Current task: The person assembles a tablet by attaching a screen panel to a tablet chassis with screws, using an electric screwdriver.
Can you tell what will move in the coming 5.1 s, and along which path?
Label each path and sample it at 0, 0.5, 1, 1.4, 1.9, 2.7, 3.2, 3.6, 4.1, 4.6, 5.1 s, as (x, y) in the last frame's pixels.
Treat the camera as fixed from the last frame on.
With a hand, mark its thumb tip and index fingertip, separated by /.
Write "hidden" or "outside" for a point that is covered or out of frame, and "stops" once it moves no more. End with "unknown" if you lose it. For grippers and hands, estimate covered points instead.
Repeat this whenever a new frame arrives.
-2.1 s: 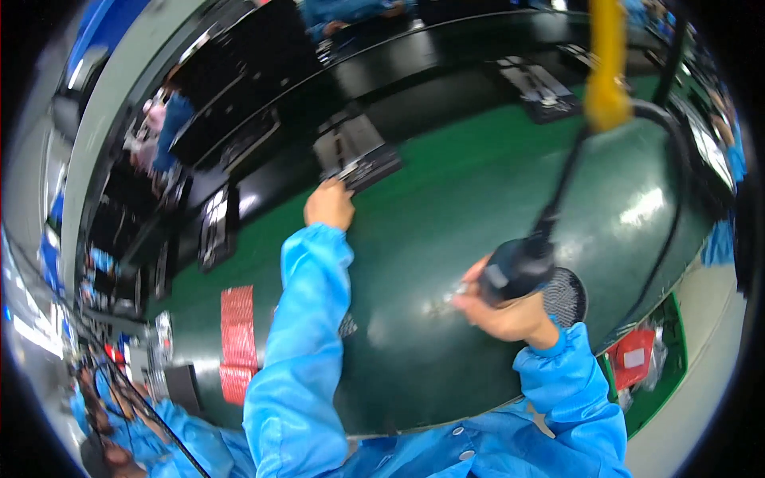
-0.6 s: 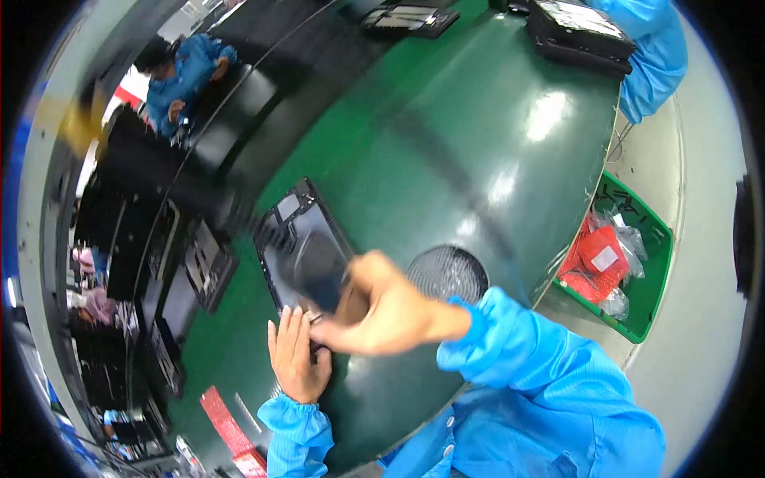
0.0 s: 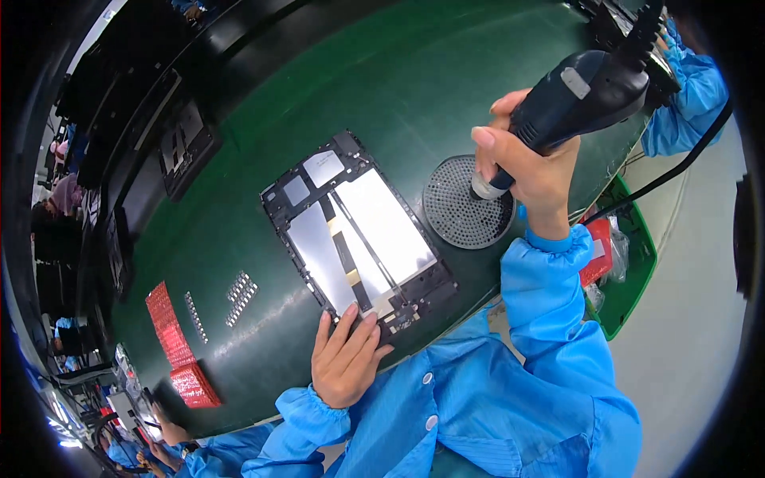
black electric screwdriver: (562, 110) (553, 107) (549, 112) (415, 113) (248, 157) (240, 178) (482, 86) (546, 110) (533, 112) stops
wide strip of small metal brackets: (240, 299) (240, 299) (240, 299) (240, 299) (240, 299) (240, 299) (247, 291) (250, 280) (247, 281) (249, 282) (252, 276)
left hand: (383, 352)/(373, 333) (332, 323)/(334, 319) (302, 309)/(294, 303) (301, 245)/(301, 241) (307, 236)/(302, 236) (298, 244)/(298, 243) (250, 309)/(234, 300) (248, 295)/(237, 274) (243, 290)/(236, 274) (244, 288)/(235, 282) (255, 287)/(248, 290)
right hand: (477, 133)/(491, 110) (467, 134)/(483, 108) (472, 130)/(486, 105) (338, 158)/(350, 103) (223, 220)/(214, 191) (220, 237)/(214, 216) (404, 124)/(421, 79) (462, 142)/(477, 111) (439, 150)/(458, 124) stops

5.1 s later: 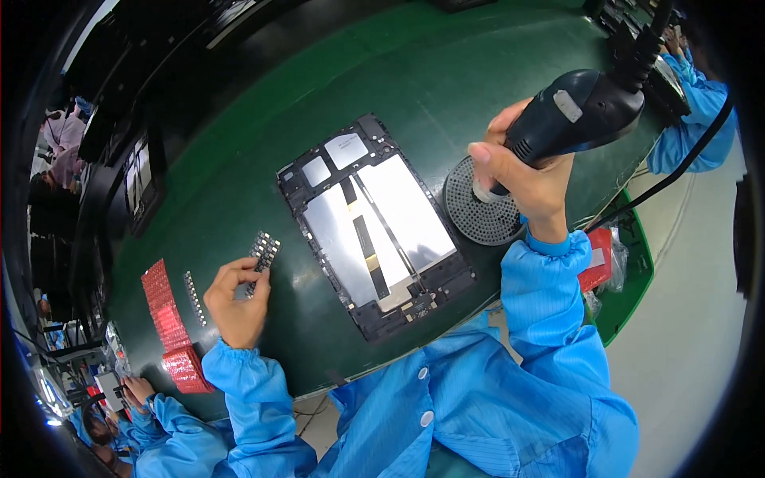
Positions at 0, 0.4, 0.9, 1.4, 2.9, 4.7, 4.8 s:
black electric screwdriver: (559, 123) (525, 99) (255, 115) (247, 135) (383, 194) (463, 62) (481, 64)
wide strip of small metal brackets: (259, 261) (227, 283) stops
left hand: (262, 272)/(254, 275) (245, 268)/(238, 266) (266, 249)/(267, 245) (262, 258)/(267, 243) (321, 104)/(316, 83) (366, 301)/(336, 239) (408, 363)/(394, 310)
right hand: (472, 147)/(490, 126) (435, 121)/(450, 69) (225, 192)/(222, 166) (227, 204)/(222, 177) (343, 236)/(348, 201) (396, 78)/(408, 63) (421, 73)/(432, 55)

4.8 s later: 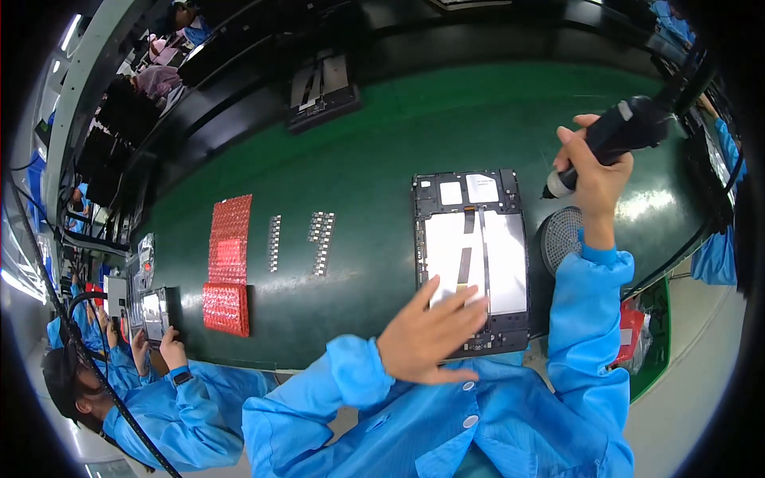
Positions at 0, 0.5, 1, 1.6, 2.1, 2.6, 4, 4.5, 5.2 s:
black electric screwdriver: (607, 141) (659, 187) (658, 190) (658, 206) (653, 204) (652, 204) (650, 205) (638, 195) (556, 164)
left hand: (470, 363)/(482, 309) (433, 240)/(424, 203) (405, 188)/(406, 177) (464, 357)/(479, 331) (439, 306)/(446, 301) (383, 290)/(381, 284) (423, 353)/(418, 321) (416, 345)/(415, 330) (431, 223)/(429, 220)
right hand: (567, 131)/(577, 120) (616, 180)/(626, 156) (610, 184)/(621, 162) (602, 202)/(616, 190) (597, 201)/(611, 189) (596, 200)/(610, 191) (593, 201)/(607, 188) (585, 196)/(601, 179) (456, 192)/(474, 151)

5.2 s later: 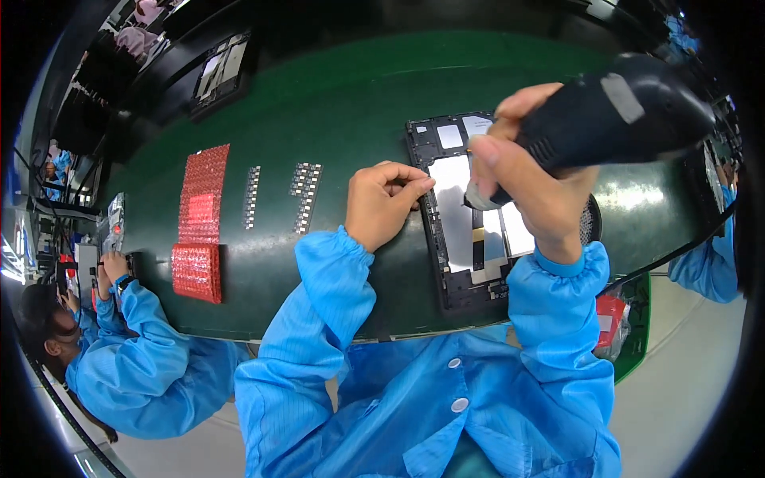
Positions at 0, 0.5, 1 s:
black electric screwdriver: (592, 129) (511, 93) (494, 97)
right hand: (479, 143)/(503, 102) (417, 124)/(429, 98) (406, 130)/(418, 102)

